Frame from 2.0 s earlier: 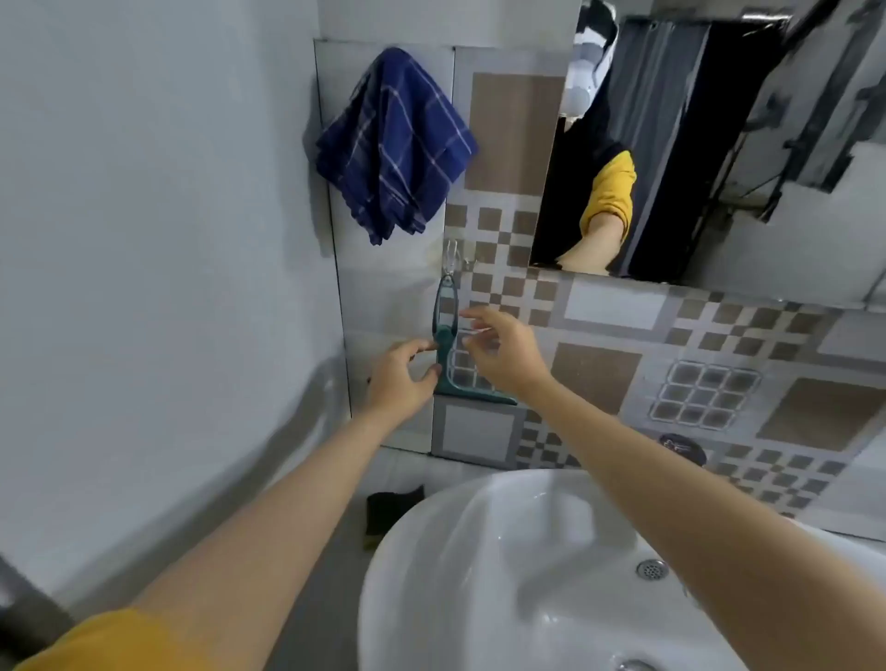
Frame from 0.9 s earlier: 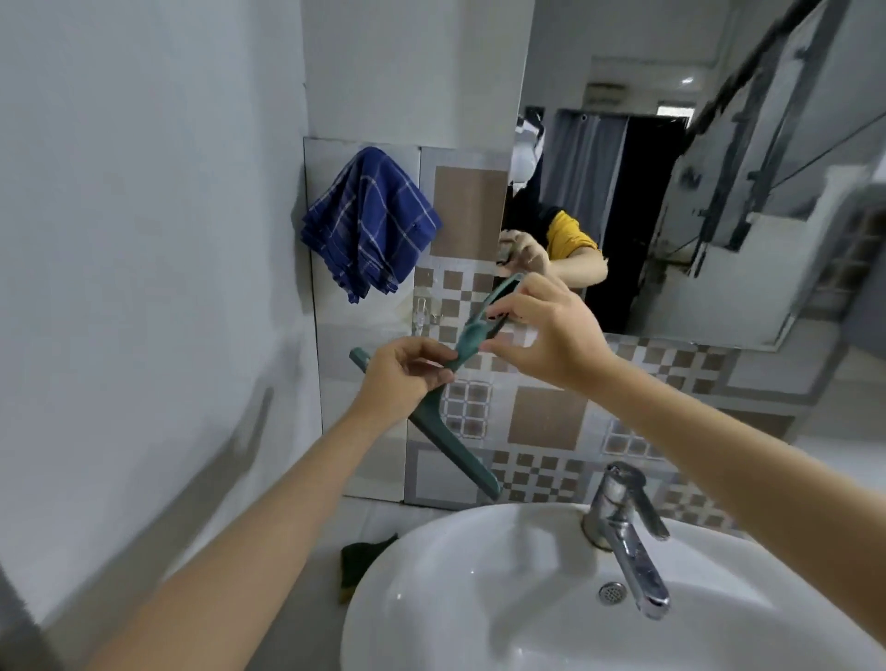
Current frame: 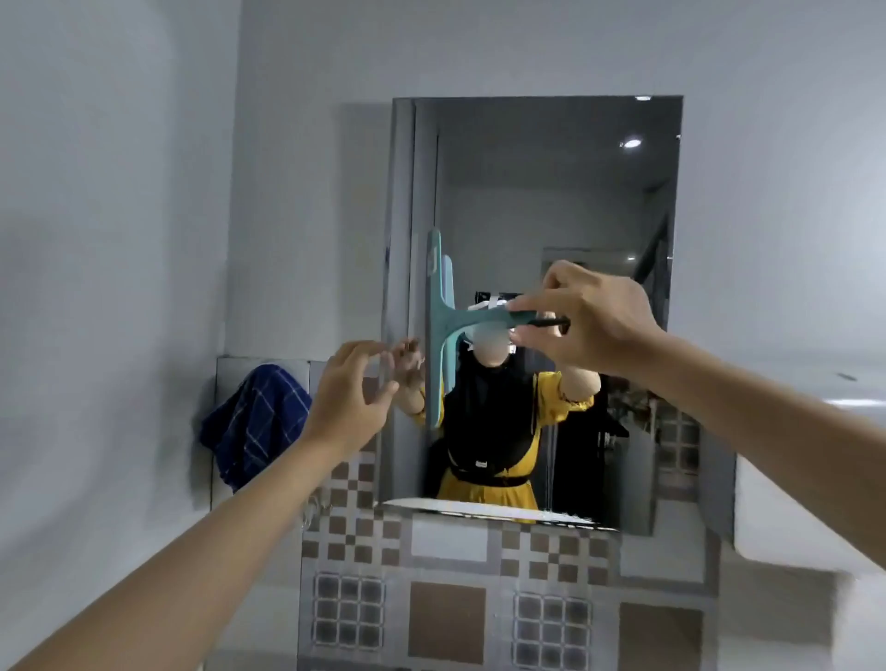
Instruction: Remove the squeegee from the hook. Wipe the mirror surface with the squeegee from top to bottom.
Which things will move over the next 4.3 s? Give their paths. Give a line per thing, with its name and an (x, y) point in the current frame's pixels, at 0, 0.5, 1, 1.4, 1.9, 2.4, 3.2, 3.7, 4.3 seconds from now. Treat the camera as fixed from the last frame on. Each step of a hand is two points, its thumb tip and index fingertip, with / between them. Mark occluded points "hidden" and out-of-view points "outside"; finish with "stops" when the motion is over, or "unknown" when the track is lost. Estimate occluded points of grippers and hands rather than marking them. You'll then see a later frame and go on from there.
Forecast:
teal squeegee: (468, 318) (426, 145) (418, 156) (453, 161) (561, 161) (617, 166) (659, 187) (589, 221) (458, 234)
left hand: (395, 383)/(387, 348) (402, 350)/(387, 287) (386, 354)/(383, 299) (385, 362)/(382, 305) (371, 371)/(378, 316) (376, 385)/(381, 333) (384, 363)/(382, 313) stops
right hand: (518, 329)/(510, 305) (462, 140)/(452, 122) (448, 148)/(441, 130) (485, 161)/(482, 144) (598, 165)/(594, 147) (662, 170)/(655, 157) (681, 208)/(690, 199) (578, 235)/(591, 233) (442, 236)/(459, 243)

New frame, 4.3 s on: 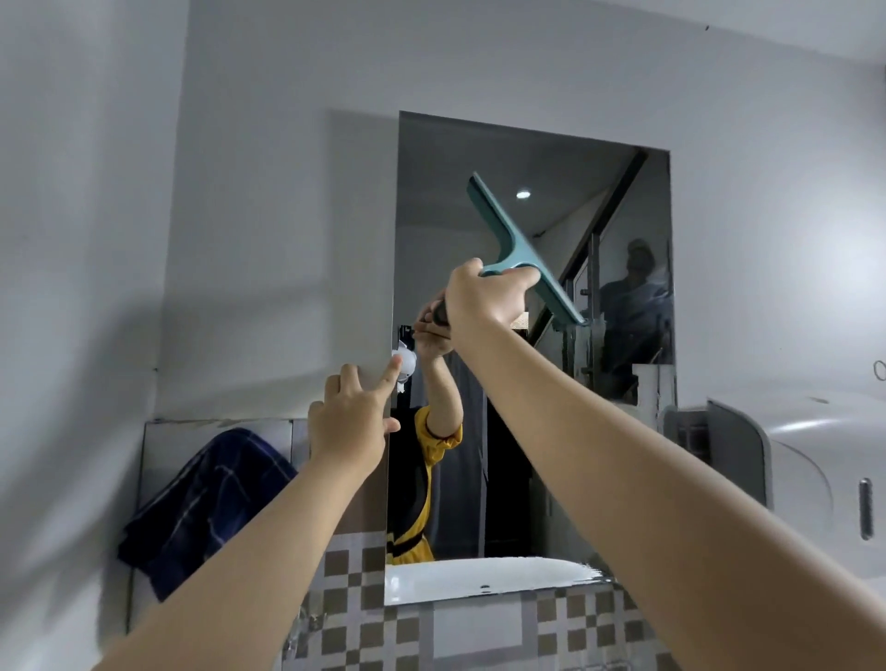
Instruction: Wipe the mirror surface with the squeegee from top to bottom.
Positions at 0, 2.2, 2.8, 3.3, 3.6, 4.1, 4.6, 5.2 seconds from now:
teal squeegee: (509, 263) (631, 313) (678, 333) (671, 346) (660, 351) (557, 367) (480, 386) (494, 400)
left hand: (397, 411)/(396, 348) (380, 491)/(383, 427) (366, 486)/(385, 417) (388, 484)/(384, 421) (391, 481)/(386, 420) (387, 489)/(383, 423) (388, 488)/(384, 426) (392, 512)/(385, 448)
right hand: (483, 265)/(499, 273) (679, 340)/(668, 319) (721, 369)/(720, 356) (697, 385)/(698, 378) (663, 373)/(667, 369) (549, 373)/(559, 379) (456, 403)/(468, 405) (508, 454)/(515, 438)

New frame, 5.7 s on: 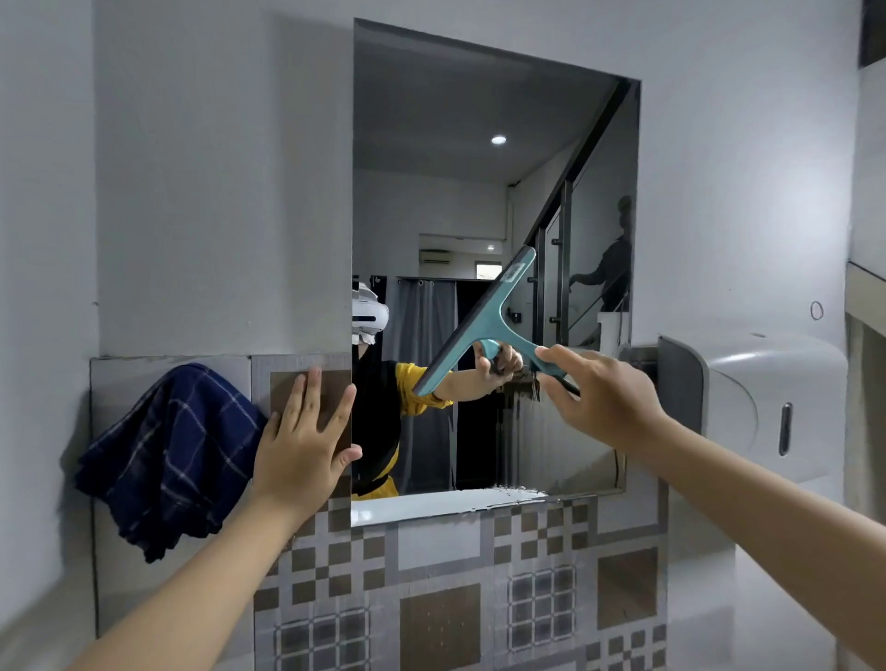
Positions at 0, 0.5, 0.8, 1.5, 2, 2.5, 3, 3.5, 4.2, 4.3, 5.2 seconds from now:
teal squeegee: (507, 336) (603, 364) (619, 386) (584, 417) (519, 427) (436, 436) (423, 449) (452, 453) (507, 452) (521, 454) (589, 499)
left hand: (361, 445)/(348, 384) (353, 455)/(347, 389) (352, 454)/(347, 390) (352, 457)/(347, 391) (363, 486)/(348, 401) (352, 512)/(345, 429) (352, 518)/(348, 444) (352, 510)/(349, 458) stops
right hand: (541, 376)/(539, 351) (635, 410)/(637, 388) (639, 435)/(643, 417) (581, 442)/(588, 446) (494, 436)/(501, 445) (404, 455)/(420, 459) (389, 491)/(407, 491) (454, 526)/(463, 496) (543, 510)/(541, 476) (557, 509)/(555, 477) (606, 565)/(612, 548)

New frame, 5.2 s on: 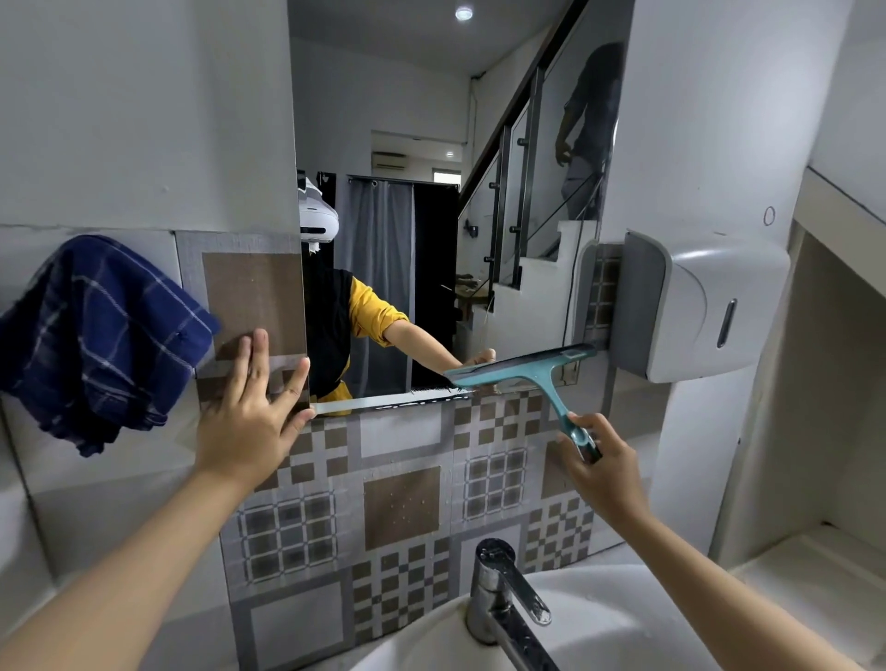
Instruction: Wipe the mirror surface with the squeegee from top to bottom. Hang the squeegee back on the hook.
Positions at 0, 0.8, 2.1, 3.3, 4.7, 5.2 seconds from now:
teal squeegee: (547, 387) (518, 406) (378, 447) (376, 539) (216, 593) (222, 556)
left hand: (311, 405)/(302, 358) (310, 404)/(303, 358) (268, 429)/(265, 356) (388, 554)/(405, 550) (220, 607)/(221, 580) (157, 465)/(146, 443)
right hand: (558, 443)/(564, 429) (517, 429)/(519, 436) (354, 498)/(360, 494) (456, 579)/(449, 542) (222, 516)/(228, 466) (197, 384)/(197, 372)

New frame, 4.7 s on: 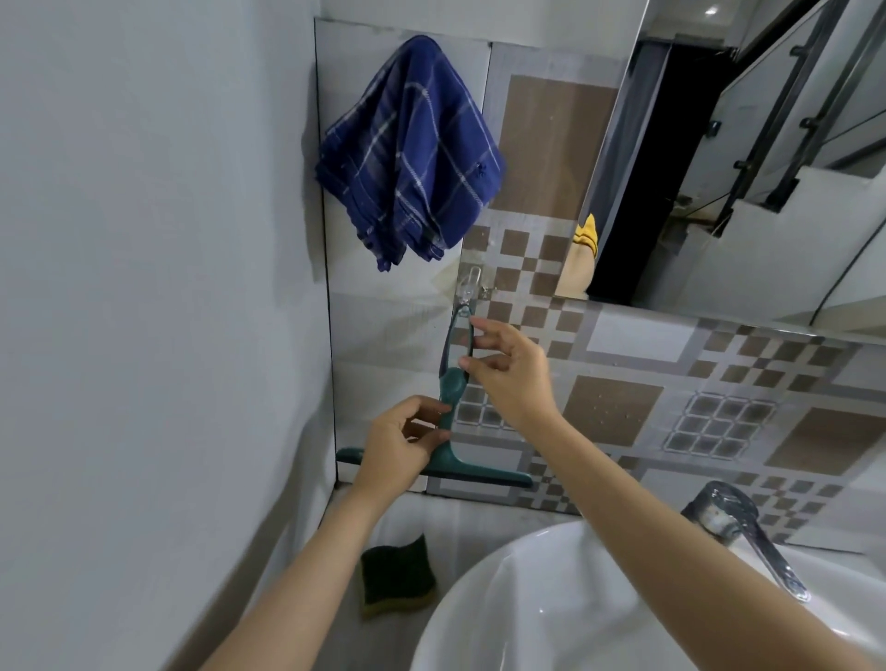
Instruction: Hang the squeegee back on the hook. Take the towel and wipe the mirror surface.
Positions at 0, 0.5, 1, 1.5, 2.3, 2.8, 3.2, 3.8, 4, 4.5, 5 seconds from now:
teal squeegee: (446, 419) (453, 392) (453, 392) (453, 392) (453, 392) (453, 392) (453, 392) hidden hidden hidden hidden
blue plaid towel: (411, 152) (411, 152) (411, 174) (415, 139) (597, 207) outside outside outside outside outside outside
left hand: (449, 431)/(452, 411) (450, 292)/(445, 269) (397, 75)/(409, 55) outside outside outside outside (717, 90)/outside (706, 100)/outside (714, 81)/outside (694, 99)/outside
right hand: (461, 359)/(471, 317) (489, 224)/(489, 212) (451, 96)/(443, 65) (444, 36)/outside (667, 91)/outside outside outside outside outside outside outside

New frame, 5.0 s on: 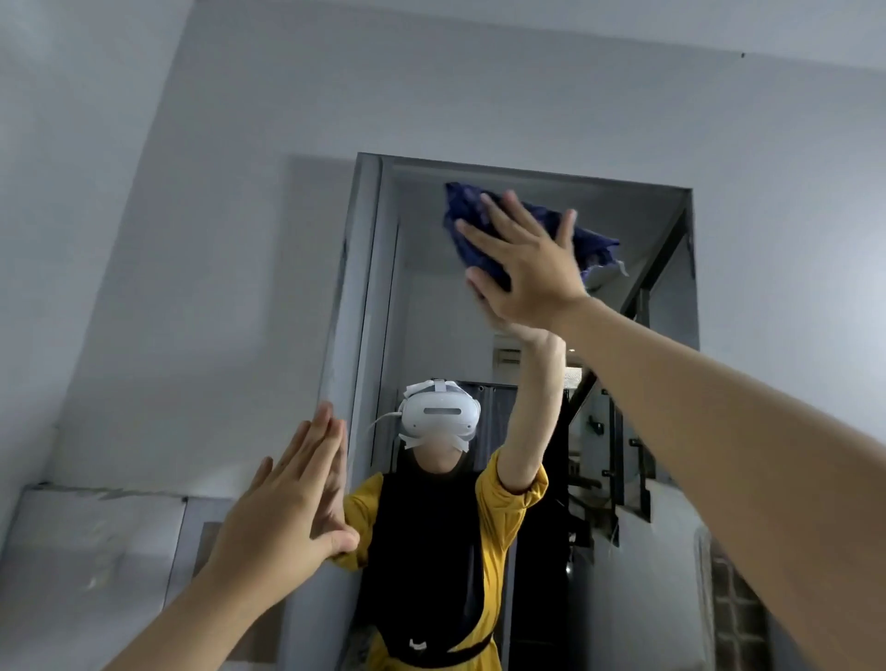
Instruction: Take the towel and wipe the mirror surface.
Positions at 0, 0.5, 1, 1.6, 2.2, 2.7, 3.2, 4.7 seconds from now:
blue plaid towel: (523, 242) (671, 317) (413, 296) (523, 345) (671, 417) (439, 401) (424, 459) (368, 522)
left hand: (365, 536)/(332, 411) (363, 536)/(337, 410) (364, 532)/(329, 413) (340, 559)/(320, 448) (328, 573)/(317, 479) (336, 612)/(315, 503) (307, 666)/(309, 533) outside/(287, 586)
right hand: (472, 268)/(461, 224) (608, 299)/(632, 264) (351, 313)/(350, 261) (471, 390)/(464, 339) (598, 406)/(624, 367) (376, 432)/(385, 379) (381, 512)/(360, 461) (309, 570)/(301, 503)

